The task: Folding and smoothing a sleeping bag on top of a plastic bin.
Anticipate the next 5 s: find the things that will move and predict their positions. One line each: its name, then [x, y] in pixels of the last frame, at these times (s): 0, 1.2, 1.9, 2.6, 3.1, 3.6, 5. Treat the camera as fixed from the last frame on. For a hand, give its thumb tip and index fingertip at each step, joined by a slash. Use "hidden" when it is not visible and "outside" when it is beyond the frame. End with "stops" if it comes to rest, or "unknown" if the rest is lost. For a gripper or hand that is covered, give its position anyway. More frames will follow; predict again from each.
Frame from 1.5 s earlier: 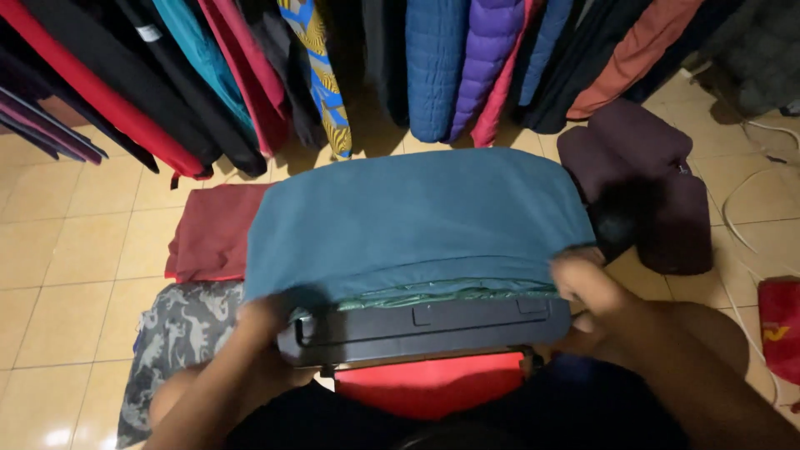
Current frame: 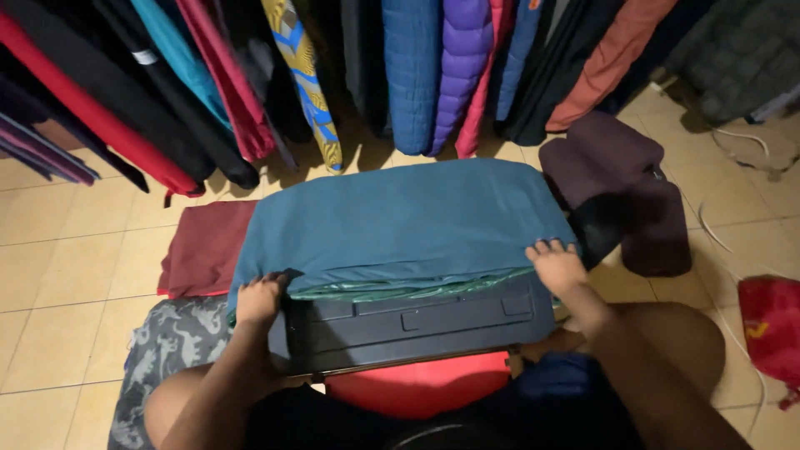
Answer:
teal sleeping bag with shiny green trim: [406, 231] [410, 285] [405, 259] [406, 249] [397, 234] [403, 240] [384, 219]
left hand: [280, 287]/[284, 280] [208, 409]/[211, 411] [268, 211]/[271, 186] [274, 192]/[271, 182] [326, 228]/[308, 206] [268, 224]/[259, 211] [356, 236]/[352, 208]
right hand: [545, 262]/[528, 249] [661, 322]/[629, 310] [512, 170]/[500, 154] [520, 141]/[526, 121] [477, 194]/[482, 183] [540, 203]/[532, 190] [431, 221]/[429, 198]

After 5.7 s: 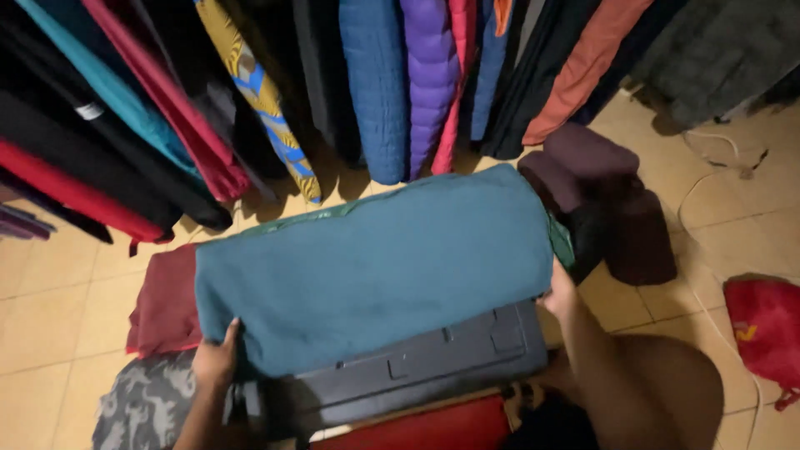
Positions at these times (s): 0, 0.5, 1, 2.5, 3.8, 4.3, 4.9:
teal sleeping bag with shiny green trim: [378, 265] [369, 280] [369, 285] [377, 287] [387, 274] [395, 280] [392, 282]
left hand: [235, 325]/[218, 345] [201, 331]/[182, 357] [475, 324]/[485, 297] [531, 292]/[531, 284] [537, 178]/[530, 175] [558, 281]/[545, 244] [507, 289]/[493, 246]
right hand: [556, 248]/[533, 257] [571, 259]/[575, 276] [551, 284]/[546, 275] [575, 299]/[588, 284] [608, 307]/[625, 296] [653, 234]/[648, 225] [518, 249]/[516, 226]

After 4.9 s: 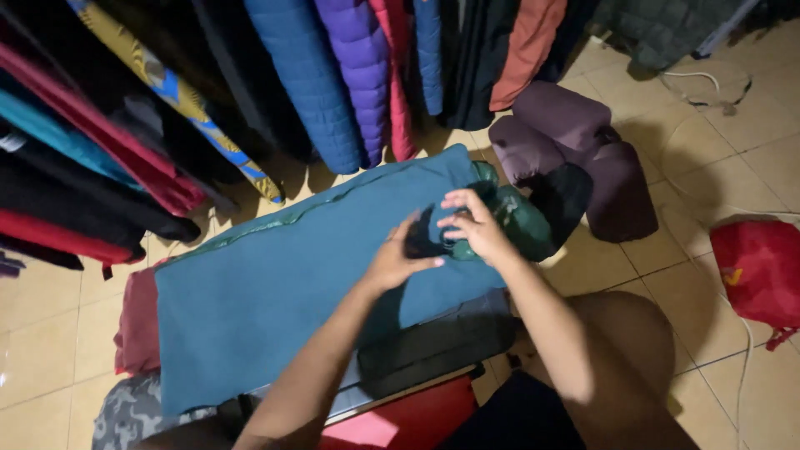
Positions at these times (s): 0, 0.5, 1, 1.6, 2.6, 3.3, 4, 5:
teal sleeping bag with shiny green trim: [328, 273] [320, 276] [325, 271] [326, 278] [345, 264] [376, 258] [303, 276] [256, 289]
left hand: [441, 261]/[427, 220] [419, 234]/[421, 232] [387, 263]/[385, 268] [319, 311]/[313, 283] [201, 333]/[192, 349] [330, 338]/[312, 297] [258, 297]/[250, 291] [179, 303]/[189, 312]
right hand: [450, 219]/[445, 197] [495, 192]/[523, 177] [419, 238]/[421, 216] [415, 250]/[418, 226] [501, 221]/[525, 200] [534, 203]/[544, 175] [362, 262]/[371, 229] [346, 281]/[347, 255]

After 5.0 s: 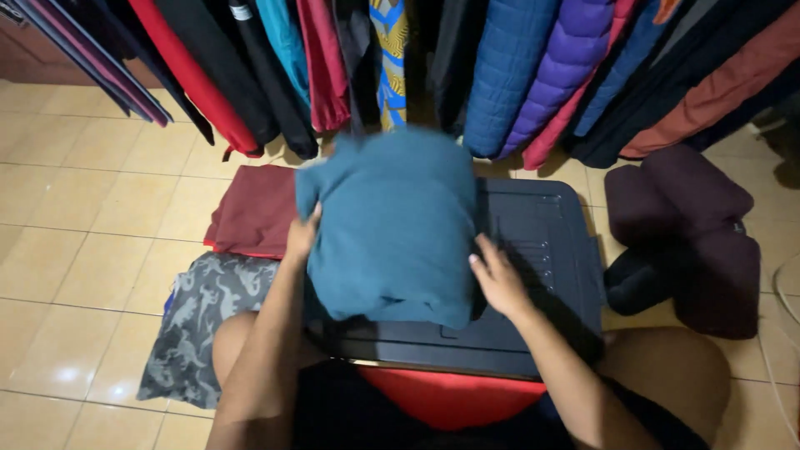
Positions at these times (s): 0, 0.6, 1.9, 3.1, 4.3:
teal sleeping bag with shiny green trim: [390, 228] [431, 235] [445, 229] [445, 236] [433, 221]
left hand: [324, 208]/[318, 219] [378, 208]/[373, 230] [415, 168]/[394, 160] [426, 249]/[418, 216] [367, 214]/[363, 204]
right hand: [476, 259]/[482, 237] [474, 236]/[503, 222] [453, 227]/[460, 215] [490, 245]/[501, 219] [501, 259]/[498, 246]

